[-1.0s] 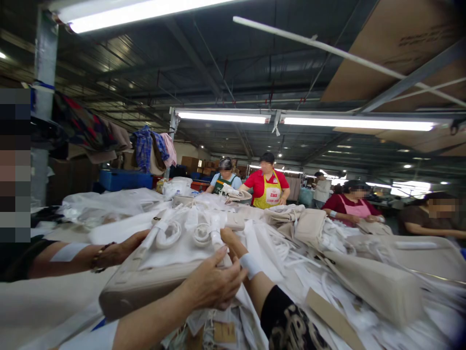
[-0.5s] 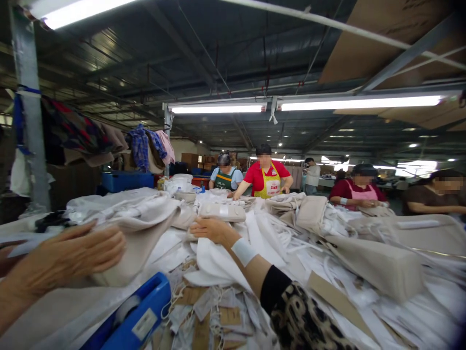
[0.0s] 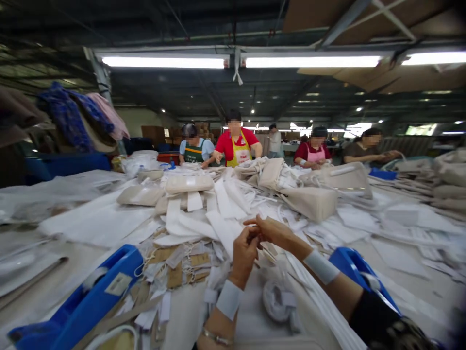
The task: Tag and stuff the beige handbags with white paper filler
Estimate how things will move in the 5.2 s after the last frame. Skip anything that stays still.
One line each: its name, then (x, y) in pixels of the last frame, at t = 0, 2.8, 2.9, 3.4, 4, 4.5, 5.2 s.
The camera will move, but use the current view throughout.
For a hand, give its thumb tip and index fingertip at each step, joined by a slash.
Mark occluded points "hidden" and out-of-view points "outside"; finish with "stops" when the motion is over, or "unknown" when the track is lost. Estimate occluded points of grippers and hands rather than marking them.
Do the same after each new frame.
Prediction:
brown hang tag with string: (264, 251) (251, 259) (250, 258) (252, 256) (253, 251) (252, 258) (245, 241)
left hand: (260, 239)/(261, 235) (246, 259)/(246, 253) (247, 256)/(244, 250) (249, 252)/(242, 249) (245, 251)/(238, 246) (244, 253)/(242, 242) (239, 247)/(243, 248)

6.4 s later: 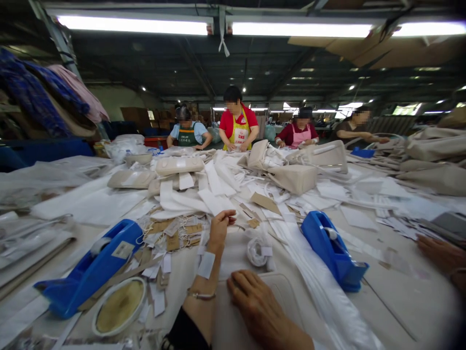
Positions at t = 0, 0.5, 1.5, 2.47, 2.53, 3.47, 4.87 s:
beige handbag with wrapped handles: (251, 297) (259, 294) (245, 285) (233, 293) (233, 293) (233, 293) (251, 293)
long thin white paper strip: hidden hidden (299, 258) (304, 257) (304, 257) (293, 267) (313, 286)
left hand: (227, 220)/(234, 214) (233, 235)/(240, 235) (234, 237)/(239, 235) (233, 229)/(239, 218) (238, 230)/(239, 212) (244, 233)/(246, 224) (245, 234)/(242, 237)
right hand: (236, 300)/(225, 291) (236, 300)/(228, 290) (287, 214)/(289, 210) (290, 200)/(289, 204) (283, 204)/(281, 207) (374, 314)/(359, 296) (286, 261)/(276, 260)

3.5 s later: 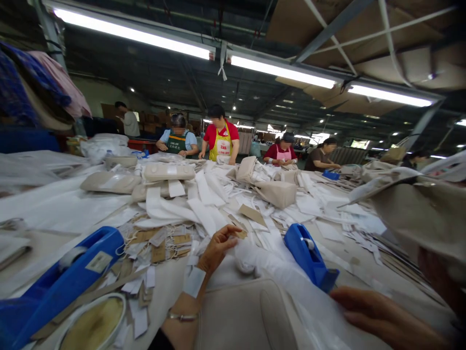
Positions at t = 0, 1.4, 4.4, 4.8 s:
beige handbag with wrapped handles: (240, 303) (243, 302) (235, 314) (235, 314)
long thin white paper strip: (280, 274) (296, 292) (220, 263) (223, 249)
left hand: (238, 240)/(240, 232) (236, 243)/(231, 247) (214, 230)/(209, 226) (209, 238)/(208, 228)
right hand: (345, 310)/(334, 297) (273, 269)/(264, 269) (240, 303)/(242, 315) unknown

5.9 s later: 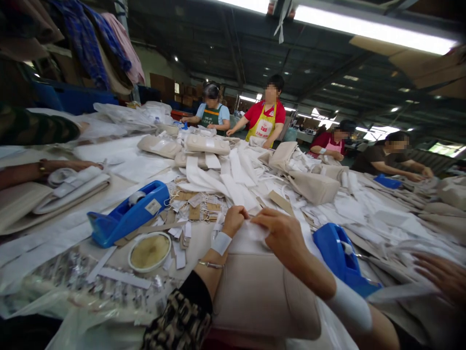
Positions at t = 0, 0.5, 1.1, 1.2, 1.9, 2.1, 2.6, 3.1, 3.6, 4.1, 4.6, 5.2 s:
beige handbag with wrapped handles: (262, 282) (262, 282) (266, 284) (266, 286) (271, 300) (271, 302) (267, 297) (261, 297) (262, 297) (261, 296) (260, 295) (252, 292)
long thin white paper strip: (251, 235) (252, 270) (258, 250) (260, 249) (259, 262) (262, 264) outside outside outside outside outside (259, 305)
left hand: (251, 214)/(248, 216) (256, 221)/(253, 220) (249, 279)/(268, 278) (248, 296)/(267, 287) (253, 342)/(273, 300) (250, 344)/(271, 303) (248, 334)/(267, 297) (245, 335)/(267, 298) (249, 339)/(266, 297) (251, 341)/(265, 297) (251, 341)/(264, 295) (244, 306)/(260, 285)
right hand: (268, 225)/(249, 224) (264, 290)/(247, 281) (253, 320)/(249, 288) (267, 327)/(259, 299) outside outside outside outside outside outside outside (262, 272)/(262, 282)

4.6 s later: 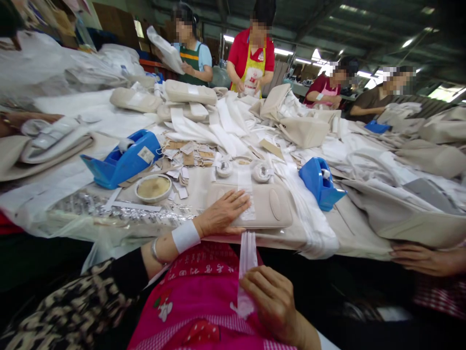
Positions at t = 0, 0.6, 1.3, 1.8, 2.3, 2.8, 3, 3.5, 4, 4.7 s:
beige handbag with wrapped handles: (249, 201) (244, 200) (246, 198) (246, 195) (244, 196) (241, 194) (242, 193) (250, 201) stops
long thin white paper strip: (248, 258) (248, 205) (246, 201) (247, 190) (246, 191) (246, 190) (247, 189) (246, 193) (248, 198) (249, 198)
piece of clear tape: hidden hidden hidden hidden hidden (342, 195) (340, 195) (264, 182) (243, 183) (244, 184)
left hand: (244, 232)/(253, 205) (237, 212)/(249, 196) (242, 212)/(250, 200) (241, 213)/(251, 201) (241, 214)/(251, 203) (240, 215)/(252, 202) (242, 213)/(253, 201) (242, 217)/(253, 203) stops
right hand: (253, 289)/(239, 284) (249, 181)/(249, 188) (240, 180)/(243, 184) (316, 156)/(310, 155) (334, 177)/(333, 175) (348, 194)/(346, 195) (341, 198)/(339, 202) (270, 184)/(271, 191) (244, 178)/(244, 183) (242, 183)/(240, 175)

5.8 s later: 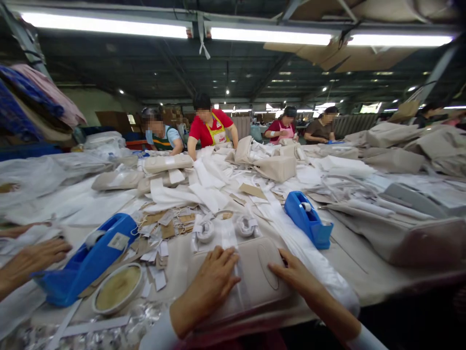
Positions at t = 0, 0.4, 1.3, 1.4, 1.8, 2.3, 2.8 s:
beige handbag with wrapped handles: (237, 272) (242, 267) (222, 238) (222, 237) (222, 234) (227, 244) (252, 234)
long thin white paper strip: (232, 255) (236, 273) hidden hidden hidden hidden hidden
white foam sheet: hidden hidden hidden hidden hidden (230, 184) (293, 232)
left hand: (235, 278)/(241, 261) (260, 229)/(269, 231) (265, 234)/(264, 231) (264, 236)/(260, 234) (263, 223)/(264, 217) (262, 229)/(260, 231) (259, 220)/(260, 225)

